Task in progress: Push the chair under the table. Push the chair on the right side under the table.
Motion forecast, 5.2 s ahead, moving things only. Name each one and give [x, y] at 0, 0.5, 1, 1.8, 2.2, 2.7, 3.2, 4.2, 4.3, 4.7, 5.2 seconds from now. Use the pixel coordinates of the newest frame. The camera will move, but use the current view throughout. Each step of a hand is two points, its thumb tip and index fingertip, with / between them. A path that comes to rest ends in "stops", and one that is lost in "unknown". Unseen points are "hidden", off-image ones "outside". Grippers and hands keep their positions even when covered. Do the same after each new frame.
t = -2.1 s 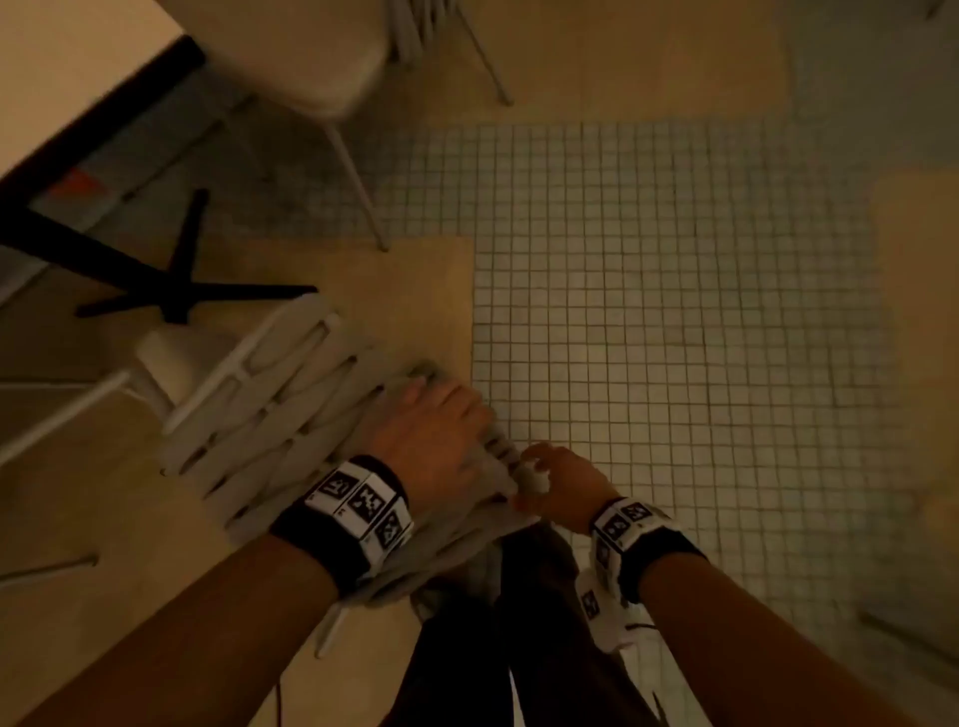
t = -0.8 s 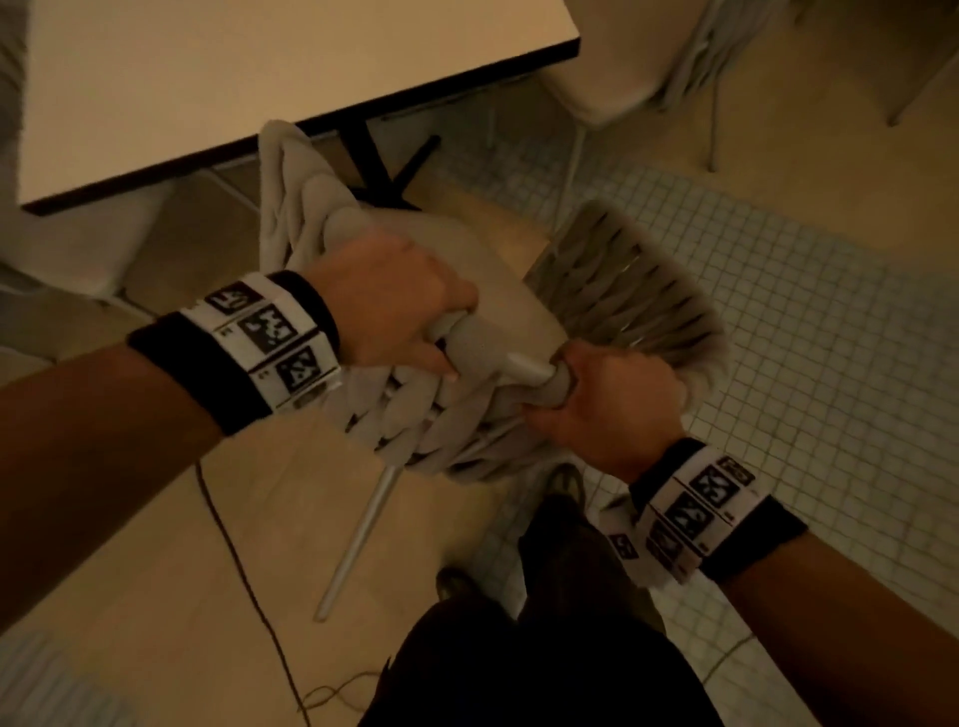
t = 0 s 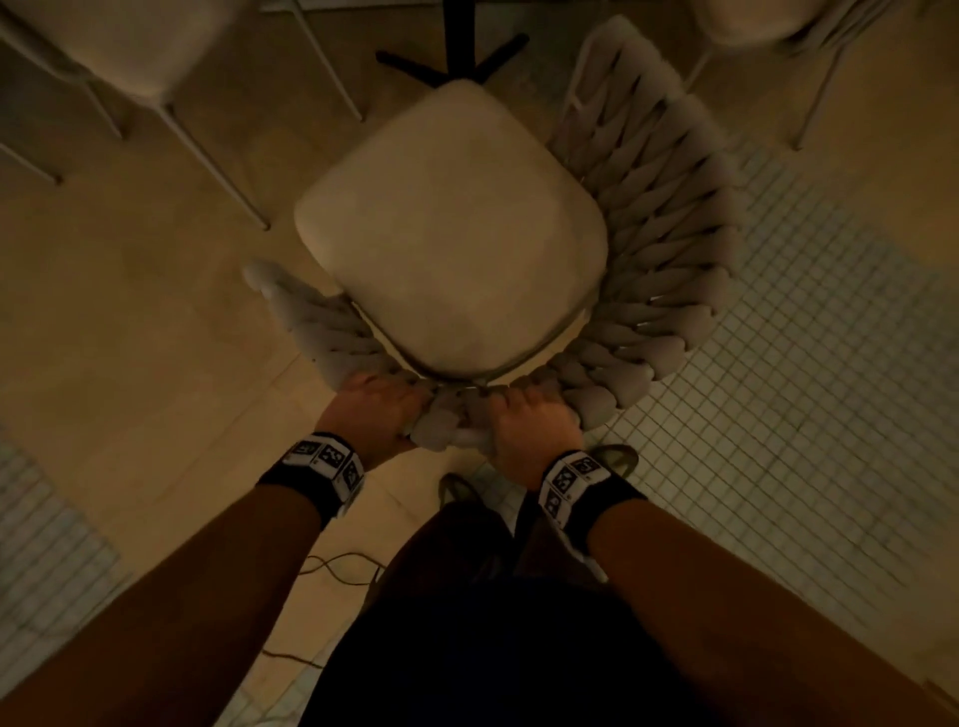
grey woven-back chair: [487, 262] [483, 258] [475, 264] [500, 260] [491, 241] [496, 239] [490, 227] [483, 237] stops
left hand: [423, 450]/[424, 411] [524, 474]/[507, 387] [575, 446]/[546, 405] [489, 473]/[486, 398] [485, 401]/[472, 365] [471, 381]/[444, 363] [470, 363]/[449, 339] unknown
right hand: [488, 454]/[501, 417] [603, 454]/[584, 372] [609, 415]/[607, 380] [553, 449]/[555, 387] [527, 387]/[559, 371] [519, 378]/[544, 362] [511, 362]/[544, 346] unknown

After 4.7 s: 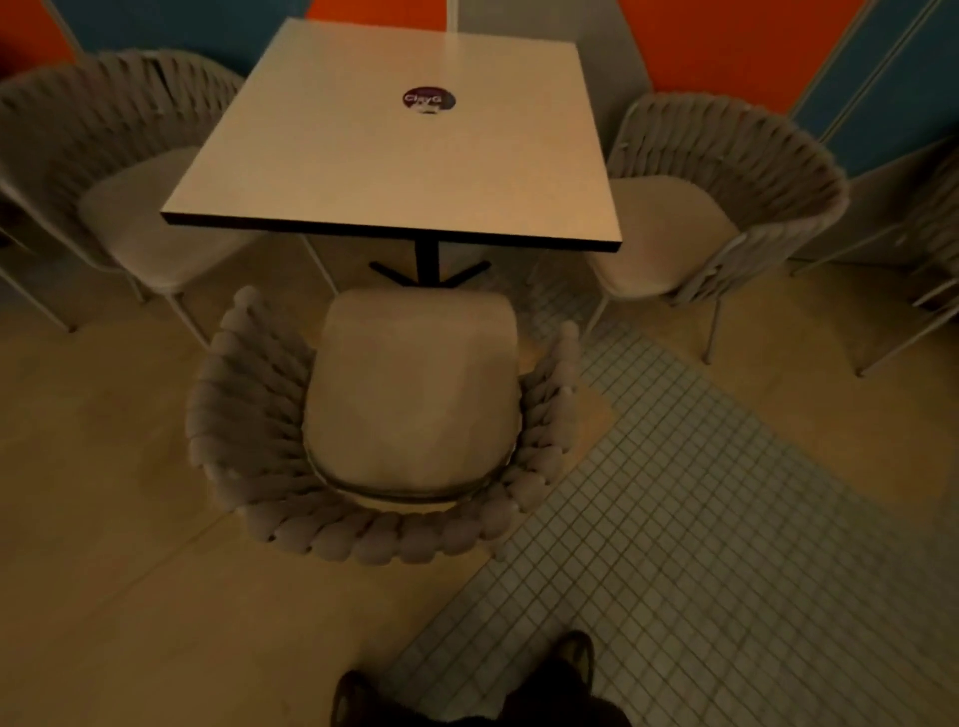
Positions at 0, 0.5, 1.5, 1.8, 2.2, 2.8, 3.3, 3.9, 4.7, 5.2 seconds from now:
grey woven-back chair: [697, 213] [697, 213] [697, 213] [697, 213] [699, 201] [671, 180] [670, 173] [643, 173] [630, 160] [641, 151]

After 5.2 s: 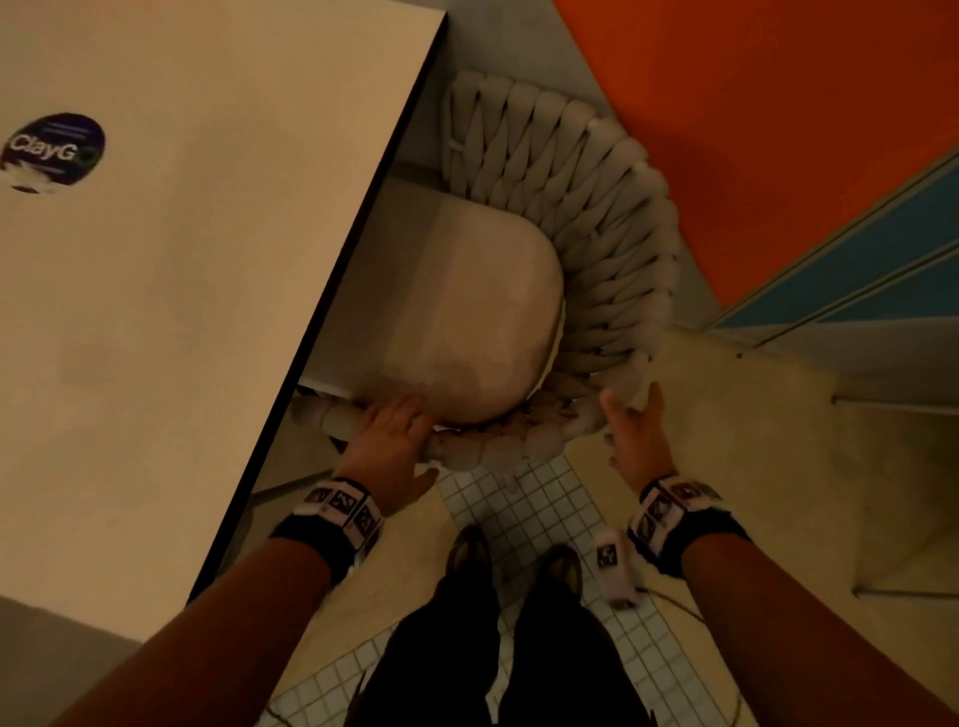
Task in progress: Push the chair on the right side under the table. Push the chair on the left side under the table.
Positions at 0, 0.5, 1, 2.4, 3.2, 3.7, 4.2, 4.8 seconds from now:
grey woven-back chair: [479, 292] [474, 321] [474, 321] [474, 321] [474, 321] hidden hidden hidden

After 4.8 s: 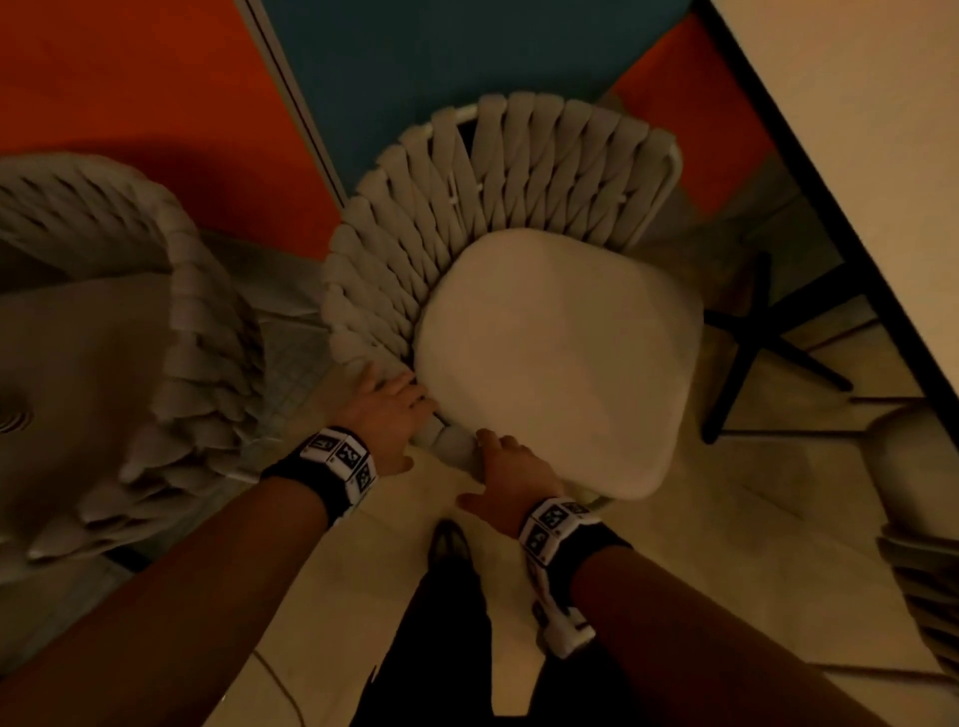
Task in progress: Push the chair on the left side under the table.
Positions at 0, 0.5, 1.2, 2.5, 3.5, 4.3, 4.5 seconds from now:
grey woven-back chair: [524, 330] [512, 318] [536, 280] [619, 260] [611, 261] [593, 279] [593, 279]
left hand: [417, 461]/[433, 393] [472, 473]/[437, 453] [500, 365]/[426, 336] [564, 312]/[522, 319] [554, 322]/[517, 338] unknown
right hand: [457, 497]/[479, 438] [509, 478]/[509, 448] [590, 450]/[583, 376] [737, 395]/[724, 381] [736, 399]/[724, 382] unknown

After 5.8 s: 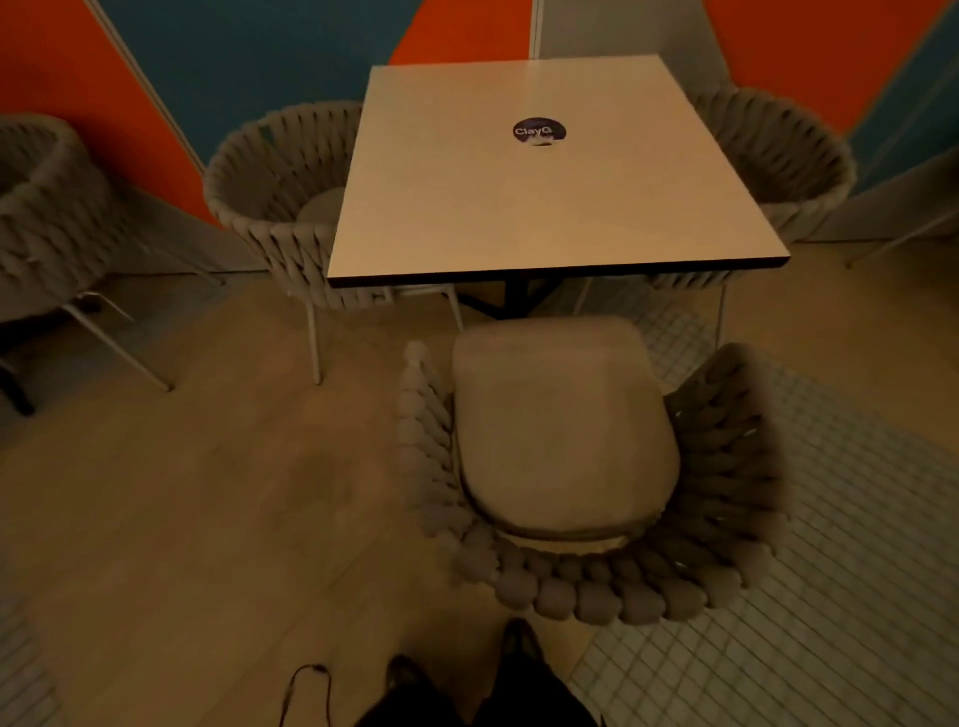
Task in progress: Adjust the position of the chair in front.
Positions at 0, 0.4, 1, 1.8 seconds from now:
grey woven-back chair: [577, 457] [577, 457] [567, 443] [556, 466]

